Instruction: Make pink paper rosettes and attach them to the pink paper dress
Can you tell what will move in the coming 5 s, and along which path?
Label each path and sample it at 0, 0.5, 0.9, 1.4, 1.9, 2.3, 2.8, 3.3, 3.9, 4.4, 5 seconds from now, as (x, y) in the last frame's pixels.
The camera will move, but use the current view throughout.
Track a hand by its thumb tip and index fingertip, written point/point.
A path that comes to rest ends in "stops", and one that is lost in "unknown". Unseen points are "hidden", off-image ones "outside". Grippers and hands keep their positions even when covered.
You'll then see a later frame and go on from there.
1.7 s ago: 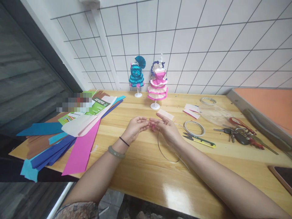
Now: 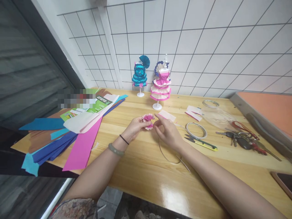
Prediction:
pink and white pleated paper rosette: (148, 122) (151, 125) (152, 126) (150, 126) (155, 136) (155, 136) (154, 139) (154, 142) (152, 146) (151, 150) (151, 150)
left hand: (152, 123)/(153, 120) (154, 126)/(156, 124) (154, 127)/(155, 121) (154, 129)/(152, 115) (158, 140)/(155, 116) (157, 140)/(155, 116) (155, 142)/(154, 117) (155, 145)/(153, 119) (153, 149)/(159, 127) (152, 155)/(156, 156) (152, 154)/(152, 156)
right hand: (157, 126)/(154, 115) (159, 124)/(160, 109) (161, 123)/(157, 112) (161, 124)/(159, 109) (157, 129)/(155, 115) (159, 130)/(156, 114) (158, 130)/(156, 114) (160, 133)/(154, 113) (159, 137)/(149, 123) (158, 142)/(145, 129) (160, 145)/(146, 134)

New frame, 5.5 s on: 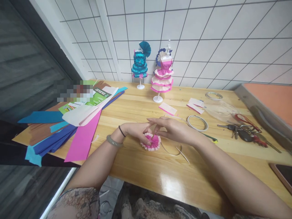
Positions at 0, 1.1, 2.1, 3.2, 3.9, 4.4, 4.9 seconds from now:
pink and white pleated paper rosette: (151, 142) (153, 139) (155, 125) (154, 122) (154, 120) (155, 123) (158, 125)
left hand: (152, 147)/(160, 142) (151, 148)/(161, 141) (150, 112)/(156, 108) (159, 123)/(152, 103) (157, 121)/(151, 100) (158, 124)/(156, 107) (159, 127)/(159, 117)
right hand: (157, 133)/(147, 121) (154, 132)/(144, 123) (164, 122)/(154, 108) (164, 116)/(161, 102) (161, 116)/(160, 104) (162, 118)/(160, 105) (162, 119)/(159, 105)

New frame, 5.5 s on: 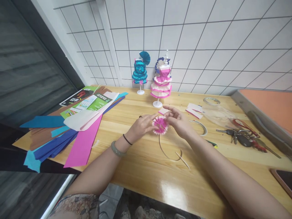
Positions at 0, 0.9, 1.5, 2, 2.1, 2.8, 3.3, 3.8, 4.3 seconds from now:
pink and white pleated paper rosette: (160, 125) (155, 130) (153, 123) (154, 119) (153, 120) (152, 120) (154, 127) (154, 126) (152, 123)
left hand: (158, 130)/(160, 115) (153, 124)/(153, 123) (150, 118)/(148, 118) (152, 119)/(150, 111) (153, 121)/(150, 111) (152, 120)/(149, 110) (156, 128)/(155, 114) (155, 126)/(154, 113) (153, 123)/(151, 111)
right hand: (165, 119)/(163, 107) (160, 125)/(156, 112) (161, 118)/(159, 112) (156, 124)/(157, 113) (155, 125)/(156, 113) (156, 123)/(157, 111) (158, 126)/(157, 111) (161, 120)/(159, 111) (160, 123)/(159, 110)

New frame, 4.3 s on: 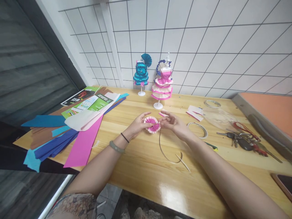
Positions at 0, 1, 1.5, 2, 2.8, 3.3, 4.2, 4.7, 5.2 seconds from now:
right hand: (161, 124)/(160, 112) (160, 125)/(160, 110) (159, 126)/(160, 111) (159, 124)/(162, 109) (161, 123)/(164, 107) (162, 120)/(164, 108) (161, 122)/(160, 113) stops

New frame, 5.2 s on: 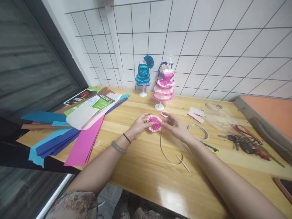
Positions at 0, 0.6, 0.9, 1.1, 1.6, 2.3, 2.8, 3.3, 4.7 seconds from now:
pink and white pleated paper rosette: (154, 123) (157, 124) (159, 122) (160, 122) (160, 123) (159, 125) (156, 127) (156, 125) (154, 132)
left hand: (155, 123)/(153, 113) (157, 124)/(155, 114) (157, 123)/(154, 113) (157, 126)/(155, 113) (156, 125)/(153, 111) (154, 122)/(152, 110) (156, 129)/(155, 114) (156, 127)/(153, 113) (155, 125)/(153, 112)
right hand: (161, 122)/(161, 113) (158, 125)/(159, 115) (160, 123)/(160, 114) (161, 123)/(160, 114) (162, 124)/(160, 114) (161, 126)/(160, 114) (158, 129)/(158, 115) (160, 124)/(160, 114) (157, 130)/(156, 118)

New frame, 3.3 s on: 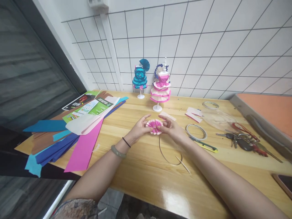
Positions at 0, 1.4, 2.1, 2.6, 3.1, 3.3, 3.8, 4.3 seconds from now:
pink and white pleated paper rosette: (154, 127) (152, 134) (154, 130) (153, 130) (151, 130) (152, 130) (153, 128) (156, 126)
right hand: (158, 126)/(158, 116) (155, 131)/(154, 119) (157, 127)/(157, 118) (156, 128)/(156, 119) (155, 128)/(156, 119) (155, 129)/(155, 119) (154, 128)/(155, 118) (158, 125)/(158, 114)

